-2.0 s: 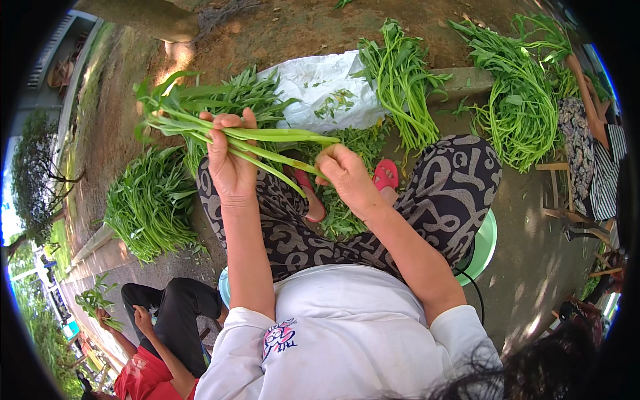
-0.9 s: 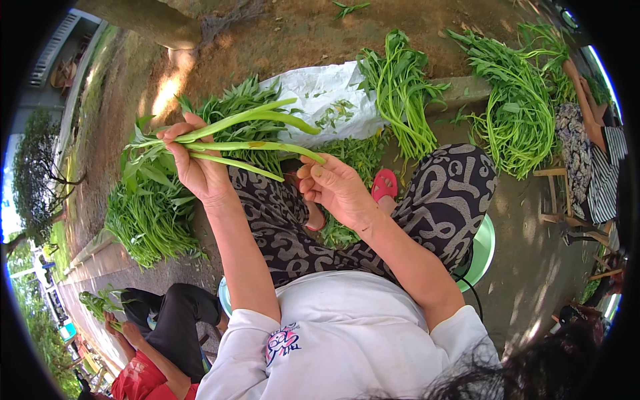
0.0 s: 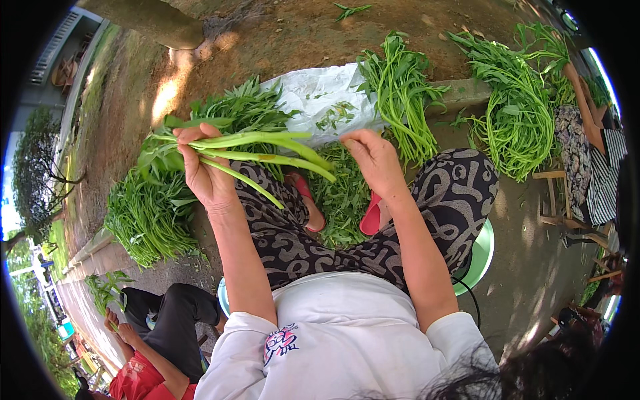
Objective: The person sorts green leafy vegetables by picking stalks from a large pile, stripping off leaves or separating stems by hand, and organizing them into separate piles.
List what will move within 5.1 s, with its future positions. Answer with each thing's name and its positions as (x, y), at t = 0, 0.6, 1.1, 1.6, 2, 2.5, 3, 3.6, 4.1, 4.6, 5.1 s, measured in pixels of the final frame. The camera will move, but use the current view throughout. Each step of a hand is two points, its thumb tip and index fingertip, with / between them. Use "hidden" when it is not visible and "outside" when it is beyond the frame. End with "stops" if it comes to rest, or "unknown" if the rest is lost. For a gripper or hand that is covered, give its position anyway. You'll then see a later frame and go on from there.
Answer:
small bunch of water spinach stalks: (222, 146) (237, 161) (244, 159) (254, 151) (284, 106) (376, 63) (400, 91) (397, 99) (396, 98) hidden hidden
left hand: (178, 149)/(176, 135) (217, 145)/(210, 125) (230, 140)/(227, 124) (242, 135)/(246, 116) (287, 99)/(299, 88) (387, 60)/(388, 55) (410, 106)/(407, 97) (410, 117)/(409, 117) (398, 122)/(390, 123) (298, 115)/(298, 103) (277, 252)/(277, 244)
right hand: (347, 144)/(344, 142) (313, 198)/(305, 203) (307, 217)/(306, 224) (302, 231)/(303, 235) (352, 149)/(349, 142) (366, 159)/(363, 147) (382, 158)/(377, 147) (371, 160)/(365, 152) (343, 165)/(336, 157) (267, 196)/(269, 192) (262, 260)/(263, 258)

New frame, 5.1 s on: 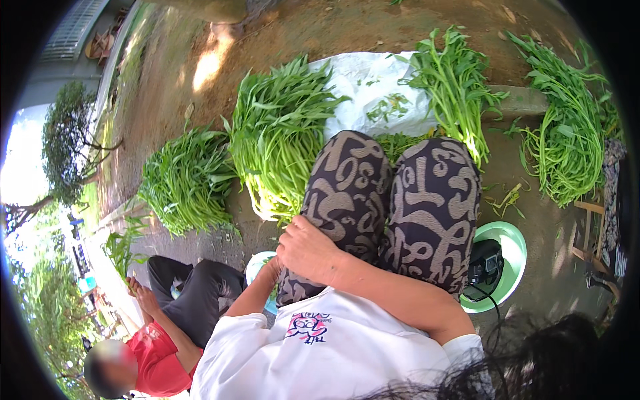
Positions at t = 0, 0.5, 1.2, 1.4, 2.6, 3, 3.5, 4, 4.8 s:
handful of leafy water spinach stalks: hidden hidden hidden hidden (242, 155) (237, 162) (228, 165) (239, 156) (239, 153)
left hand: (308, 243)/(309, 233) (252, 217)/(249, 213) (257, 184)/(245, 176) (252, 180)/(245, 176) (248, 175)/(247, 165) (237, 171)/(241, 168) (234, 179)/(232, 176) (254, 164)/(248, 164) (251, 162)/(250, 162)

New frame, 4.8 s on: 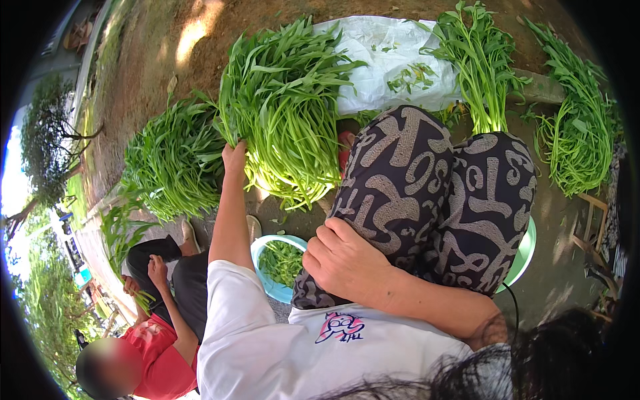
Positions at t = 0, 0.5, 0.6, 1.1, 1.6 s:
handful of leafy water spinach stalks: (231, 130) (187, 137) (194, 136) (210, 131) (221, 117)
left hand: (245, 139)/(244, 140) (193, 141)/(193, 141) (205, 141)/(204, 137) (223, 141)/(221, 140) (231, 129)/(230, 127)

